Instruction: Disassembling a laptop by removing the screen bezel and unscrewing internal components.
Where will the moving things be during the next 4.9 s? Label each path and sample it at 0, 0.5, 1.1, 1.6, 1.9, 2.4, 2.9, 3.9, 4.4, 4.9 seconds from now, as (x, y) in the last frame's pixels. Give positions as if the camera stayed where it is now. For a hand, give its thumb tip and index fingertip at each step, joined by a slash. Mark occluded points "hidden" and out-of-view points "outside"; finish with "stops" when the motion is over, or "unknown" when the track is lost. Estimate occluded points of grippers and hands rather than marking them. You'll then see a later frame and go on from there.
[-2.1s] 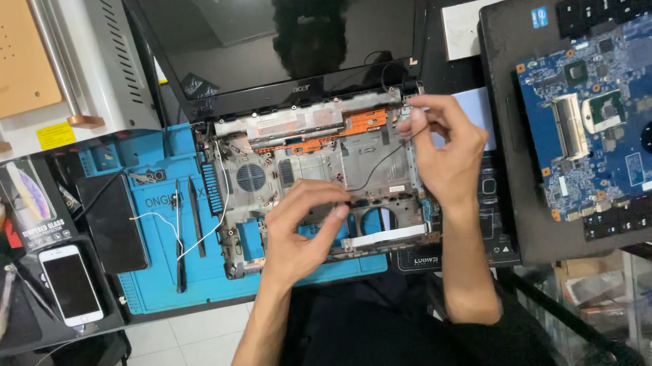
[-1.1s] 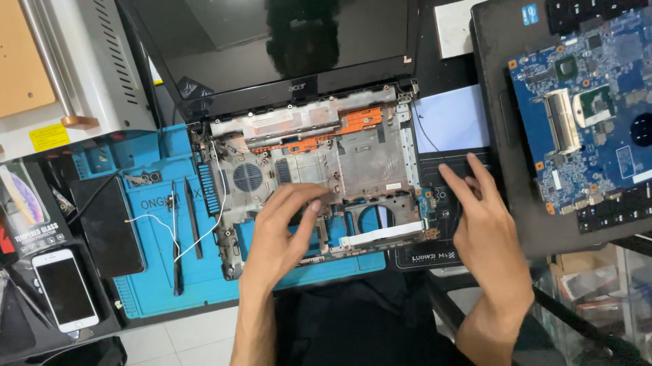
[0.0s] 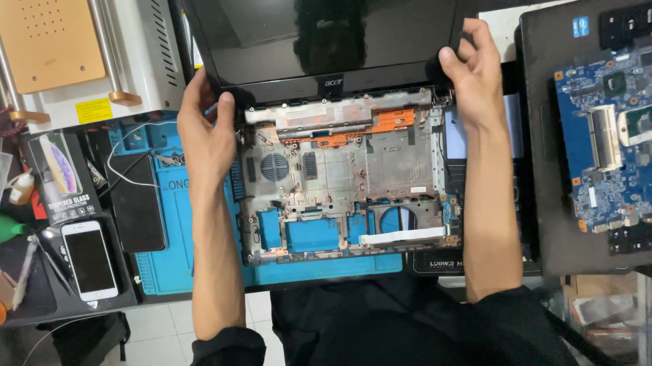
laptop screen panel with lid: (324, 28) (324, 23) (326, 39) (373, 62) (399, 68) (349, 119) (348, 125) (338, 118) (337, 121) (317, 109)
black Acer screen bezel: (333, 82) (332, 79) (335, 114) (348, 167) (363, 171) (342, 195) (341, 194) (345, 185) (345, 187) (340, 197)
left hand: (227, 95)/(207, 66) (221, 93)/(198, 63) (206, 137)/(187, 105) (201, 147)/(192, 112) (238, 148)/(221, 109) (230, 198)/(214, 167) (230, 198)/(218, 170) (252, 196)/(225, 170) (249, 199)/(222, 173) (209, 202)/(195, 183)
right hand: (440, 53)/(450, 25) (450, 45)/(463, 15) (476, 56)/(477, 34) (482, 159)/(498, 103) (495, 171)/(511, 121) (458, 167)/(452, 133) (460, 166)/(449, 133) (434, 168)/(460, 117) (443, 168)/(462, 119) (450, 166)/(473, 111)

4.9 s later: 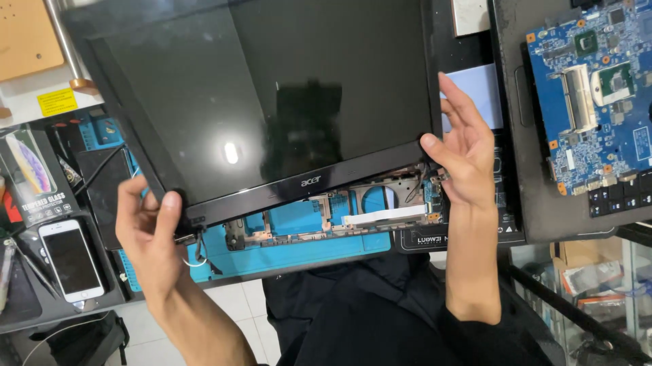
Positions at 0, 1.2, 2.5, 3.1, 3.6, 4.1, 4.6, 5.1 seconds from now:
laptop screen panel with lid: (273, 86) (151, 95) (182, 43) (232, 70) (282, 116) (312, 136) (321, 145) (326, 140)
black Acer screen bezel: (311, 181) (215, 185) (222, 156) (268, 177) (323, 201) (342, 206) (340, 213) (336, 210)
laptop bottom chassis: (331, 205) (327, 159) (604, 192) (651, 156) outside (581, 151) stops
left hand: (174, 195)/(159, 177) (85, 236)/(104, 212) (125, 199)/(135, 171) (162, 218)/(175, 210) (210, 214)/(209, 190) (234, 210)/(236, 192) (234, 201)/(240, 186) (234, 195)/(219, 183)
right hand: (420, 141)/(440, 83) (402, 111)/(426, 86) outside outside outside (650, 279)/(647, 263) (428, 217)/(442, 184) (421, 213)/(420, 191)

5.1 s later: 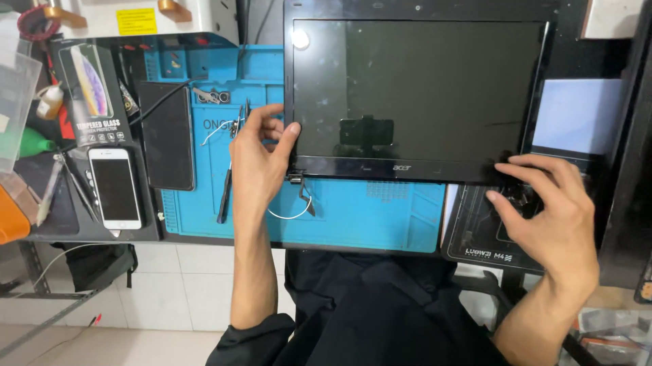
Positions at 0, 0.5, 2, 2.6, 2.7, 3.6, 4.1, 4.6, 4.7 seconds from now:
laptop screen panel with lid: (413, 89) (416, 87) (399, 85) stops
left hand: (297, 127)/(282, 111) (313, 176)/(304, 151) (335, 173)/(337, 145) (376, 174)/(369, 144) (379, 176)/(367, 146) (388, 183)/(365, 149) (390, 183)/(370, 152) (389, 178)/(382, 154) (389, 176)/(381, 154)
right hand: (492, 192)/(500, 168) (483, 184)/(499, 161) (418, 177)/(426, 149) (401, 180)/(422, 150) (405, 183)/(423, 155) (418, 181)/(422, 155) (419, 186)/(424, 164) (423, 181)/(422, 165) (429, 186)/(429, 159)

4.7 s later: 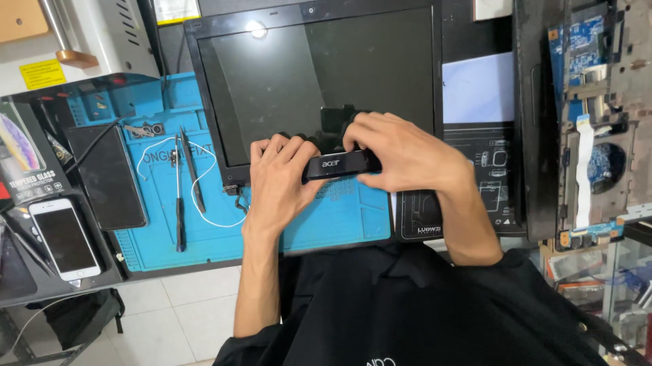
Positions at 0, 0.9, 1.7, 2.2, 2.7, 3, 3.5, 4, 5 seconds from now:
left hand: (329, 177)/(315, 158) (329, 178)/(317, 160) (258, 193)/(243, 162) (261, 190)/(240, 166) (274, 194)/(245, 169) (279, 196)/(244, 167) (265, 193)/(244, 168) (276, 191)/(261, 164) (367, 179)/(350, 148)
right hand: (367, 179)/(361, 154) (391, 175)/(402, 152) (386, 174)/(392, 140) (388, 171)/(398, 140) (331, 188)/(329, 146) (294, 194)/(275, 162) (293, 192)/(275, 160) (296, 188)/(289, 162) (416, 152)/(425, 125)

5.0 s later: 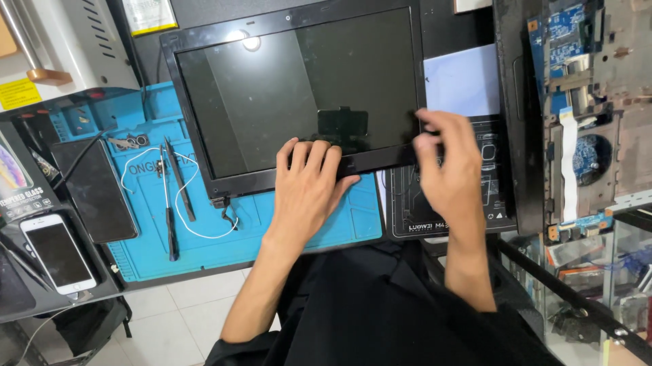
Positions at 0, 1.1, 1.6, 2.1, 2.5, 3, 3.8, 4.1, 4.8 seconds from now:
left hand: (357, 179)/(337, 149) (406, 171)/(397, 138) (404, 169)/(395, 144) (403, 169)/(395, 145) (405, 178)/(402, 141) (401, 176)/(402, 141) (392, 169)/(405, 140) (407, 175)/(411, 142) (414, 171)/(407, 150)
right hand: (405, 149)/(411, 122) (443, 135)/(432, 115) (436, 138)/(429, 115) (432, 140)/(437, 113) (431, 141)/(439, 111) (431, 144)/(438, 110) (442, 135)/(443, 107) (445, 133)/(448, 101) (440, 138)/(438, 101)

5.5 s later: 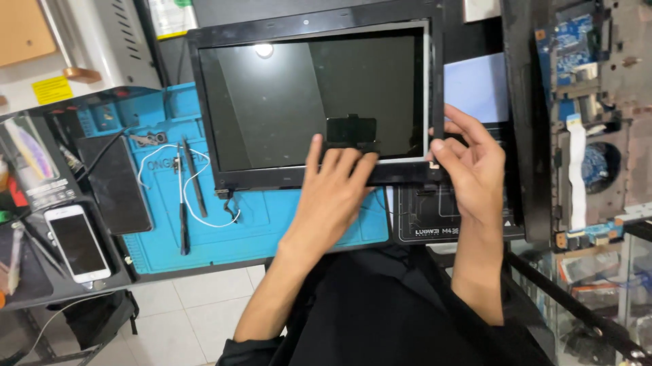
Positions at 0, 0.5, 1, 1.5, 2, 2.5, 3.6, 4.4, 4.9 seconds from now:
laptop screen panel with lid: (316, 100) (316, 100) (316, 100) (316, 100) (316, 100) (316, 100) (316, 100) (316, 100) (325, 119)
black Acer screen bezel: (328, 176) (313, 183) (313, 185) (319, 177) (339, 170) (326, 179) (558, 130) (551, 109) hidden
left hand: (368, 187)/(374, 152) (265, 198)/(250, 168) (258, 198)/(237, 173) (209, 181)/(194, 158) (201, 177)/(185, 156) (198, 177)/(174, 157) outside outside (222, 144)/(223, 125)
right hand: (432, 145)/(442, 107) (455, 152)/(456, 118) (470, 159)/(466, 120) (463, 136)/(456, 101) (459, 135)/(467, 102) (456, 138)/(466, 99) (650, 261)/(640, 245) (621, 249)/(619, 266) (431, 166)/(439, 159)

